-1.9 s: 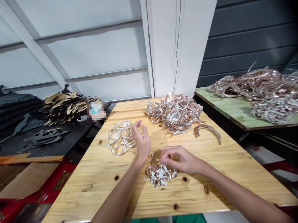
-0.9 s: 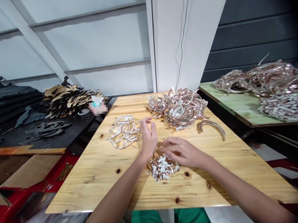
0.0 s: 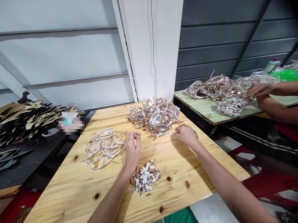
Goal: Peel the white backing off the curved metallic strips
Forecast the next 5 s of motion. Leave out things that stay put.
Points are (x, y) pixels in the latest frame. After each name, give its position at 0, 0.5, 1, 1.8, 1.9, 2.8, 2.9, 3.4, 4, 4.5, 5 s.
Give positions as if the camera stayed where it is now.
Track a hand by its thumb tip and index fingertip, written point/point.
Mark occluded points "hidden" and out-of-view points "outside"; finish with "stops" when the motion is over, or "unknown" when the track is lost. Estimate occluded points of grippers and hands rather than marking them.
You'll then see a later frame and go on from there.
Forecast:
curved metallic strip with white backing: (187, 126) (175, 131) (176, 132) (163, 152) (158, 156) (142, 138) (142, 139) (139, 140) (144, 156) (147, 159) (147, 163)
curved metallic strip with white backing: (189, 127) (177, 132) (177, 133) (173, 135) stops
left hand: (138, 136)/(140, 136) (141, 137)/(143, 138) (141, 137)/(143, 138) (157, 148)/(154, 150) (153, 146)/(153, 150) (142, 140)/(141, 143) (143, 140)/(142, 144) (134, 136)/(147, 145) (154, 141)/(156, 151) stops
right hand: (175, 133)/(177, 137) (174, 131)/(178, 133) (177, 131)/(178, 133) (156, 146)/(159, 153) (151, 151)/(155, 158) (157, 140)/(154, 133) (159, 138)/(155, 132) (157, 135)/(156, 140) (153, 142)/(152, 148) stops

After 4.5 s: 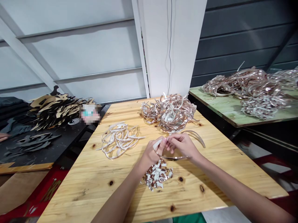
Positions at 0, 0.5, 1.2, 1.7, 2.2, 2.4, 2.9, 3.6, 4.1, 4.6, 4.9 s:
curved metallic strip with white backing: (161, 155) (161, 160) (165, 163) (165, 157) (168, 159) (167, 158) (166, 158) (167, 143) (168, 143) (167, 141) (164, 141)
right hand: (166, 139)/(166, 145) (167, 138)/(166, 144) (167, 139)/(167, 144) (169, 140)/(169, 142) (171, 141)/(171, 144) (169, 142)/(171, 144) (169, 141)/(169, 148) (167, 143)/(169, 150) (173, 142)/(174, 149) (177, 135)/(182, 142) (172, 135)/(170, 148)

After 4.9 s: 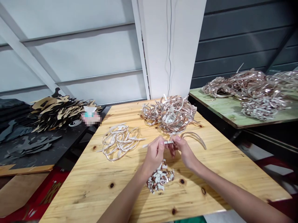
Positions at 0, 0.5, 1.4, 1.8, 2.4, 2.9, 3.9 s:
curved metallic strip with white backing: (165, 142) (163, 142) (167, 142) (168, 141) (167, 143) (168, 143) (167, 137)
left hand: (163, 140)/(166, 150) (168, 140)/(169, 151) (165, 137)/(168, 147) (166, 139)/(169, 151) (165, 140)/(171, 152) (169, 140)/(171, 152) (164, 134)/(166, 143)
right hand: (173, 136)/(171, 150) (169, 143)/(173, 152) (177, 133)/(182, 143) (176, 136)/(181, 144) (175, 136)/(180, 145) (180, 132)/(185, 140) (195, 127)/(198, 134)

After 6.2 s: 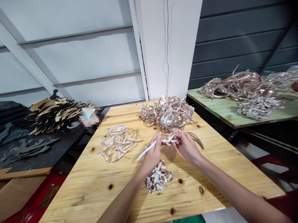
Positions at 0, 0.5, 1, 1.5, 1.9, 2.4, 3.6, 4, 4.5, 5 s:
curved metallic strip with white backing: (156, 142) (153, 142) (151, 143) (154, 145) (153, 147) (154, 146) (152, 148) (150, 147) (151, 154) (131, 138)
white backing piece: (172, 138) (173, 133) (170, 137) (168, 142) (169, 141) (171, 139) (168, 132) (169, 133) (169, 140) (162, 154)
left hand: (161, 137)/(166, 143) (159, 136)/(165, 139) (156, 137)/(162, 139) (165, 139)/(165, 145) (165, 139)/(168, 147) (166, 140)/(172, 145) (161, 139)/(165, 138) (164, 139)/(165, 139) (166, 144)/(170, 143) (141, 129)/(141, 129)
right hand: (173, 133)/(176, 138) (176, 126)/(180, 133) (164, 140)/(169, 142) (165, 142)/(169, 149) (166, 140)/(168, 148) (171, 135)/(175, 141) (171, 131)/(169, 132) (170, 134)/(166, 135) (168, 136)/(168, 142) (160, 152)/(163, 158)

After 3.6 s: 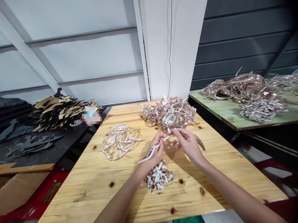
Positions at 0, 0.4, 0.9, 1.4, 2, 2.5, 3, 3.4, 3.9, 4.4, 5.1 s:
curved metallic strip with white backing: (154, 148) (151, 146) (152, 154) (133, 137) (121, 144) hidden hidden hidden hidden hidden hidden
curved metallic strip with white backing: (198, 138) (198, 138) (198, 138) (198, 138) (198, 138) (184, 134) (178, 138) (177, 150) (162, 138) (160, 138) (162, 151)
white backing piece: (169, 133) (171, 134) (170, 140) (163, 154) (153, 176) hidden hidden hidden hidden hidden hidden
left hand: (163, 139)/(167, 138) (165, 139)/(166, 140) (167, 144)/(171, 143) (143, 128)/(143, 128) (138, 127)/(146, 136) (154, 134)/(158, 144) (162, 140)/(163, 146) (170, 151)/(171, 144) (151, 134)/(154, 134) (160, 136)/(155, 130) (163, 138)/(163, 146)
right hand: (173, 131)/(170, 133) (172, 134)/(168, 135) (169, 136)/(170, 142) (162, 152)/(164, 158) (156, 176)/(150, 179) (176, 139)/(176, 137) (174, 147)/(173, 140) (168, 149)/(168, 146) (170, 137)/(170, 139) (167, 143)/(164, 143) (167, 142)/(162, 140)

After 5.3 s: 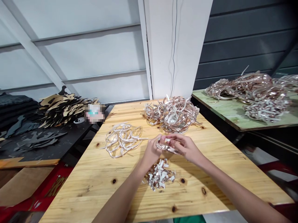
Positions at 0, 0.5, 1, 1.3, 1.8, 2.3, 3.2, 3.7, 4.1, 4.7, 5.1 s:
curved metallic strip with white backing: (163, 147) (168, 139) (166, 150) (166, 152) (166, 152) (166, 153) (163, 151) (166, 155) (170, 156) (166, 135) (167, 139)
left hand: (164, 137)/(164, 145) (157, 134)/(161, 146) (167, 138)/(171, 141) (167, 138)/(171, 142) (167, 138)/(171, 143) (166, 138)/(170, 144) (167, 136)/(168, 145) (166, 138)/(168, 147) (171, 143)/(170, 151) (167, 137)/(164, 149) (170, 142)/(169, 150)
right hand: (170, 142)/(166, 138) (179, 132)/(176, 129) (169, 140)/(167, 143) (171, 141)/(167, 142) (170, 140)/(167, 142) (171, 140)/(166, 141) (170, 141)/(164, 139) (170, 139)/(169, 139) (171, 140)/(170, 141) (169, 143)/(170, 146) (170, 144)/(172, 148)

